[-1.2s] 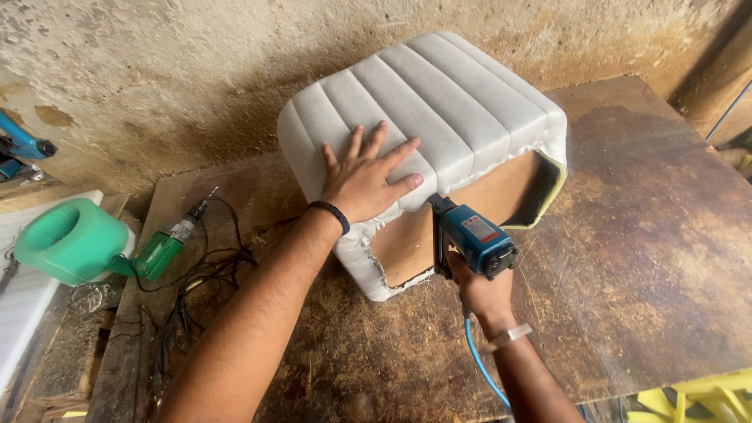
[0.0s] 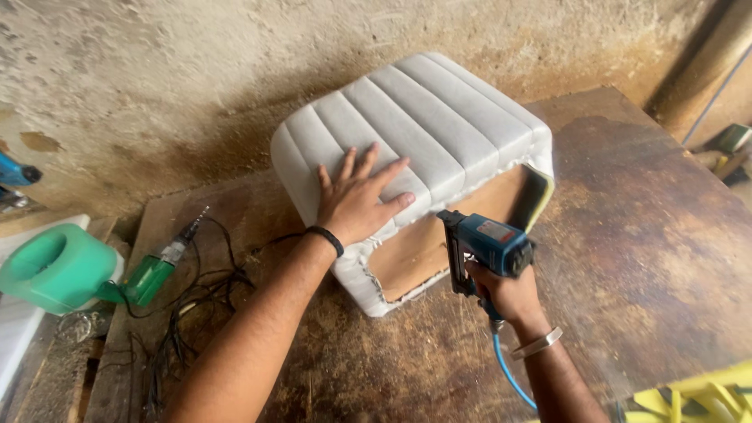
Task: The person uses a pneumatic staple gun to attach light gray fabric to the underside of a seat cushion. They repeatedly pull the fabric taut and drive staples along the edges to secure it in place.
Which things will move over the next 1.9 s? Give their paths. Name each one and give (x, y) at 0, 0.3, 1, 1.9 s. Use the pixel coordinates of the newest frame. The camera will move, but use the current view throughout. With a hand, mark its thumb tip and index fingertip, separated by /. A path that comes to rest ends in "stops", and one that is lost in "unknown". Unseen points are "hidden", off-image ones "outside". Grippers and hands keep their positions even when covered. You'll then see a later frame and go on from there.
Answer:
light gray upholstered seat cushion: (411, 174) (410, 167) (410, 171) (428, 173)
blue pneumatic staple gun: (485, 247) (530, 292) (568, 291) (568, 291)
left hand: (413, 197)/(403, 158) (386, 183)/(383, 172) (316, 235)/(292, 223) (310, 269)/(318, 269)
right hand: (472, 265)/(474, 256) (530, 313)/(540, 284) (514, 179)/(514, 160) (429, 252)/(406, 253)

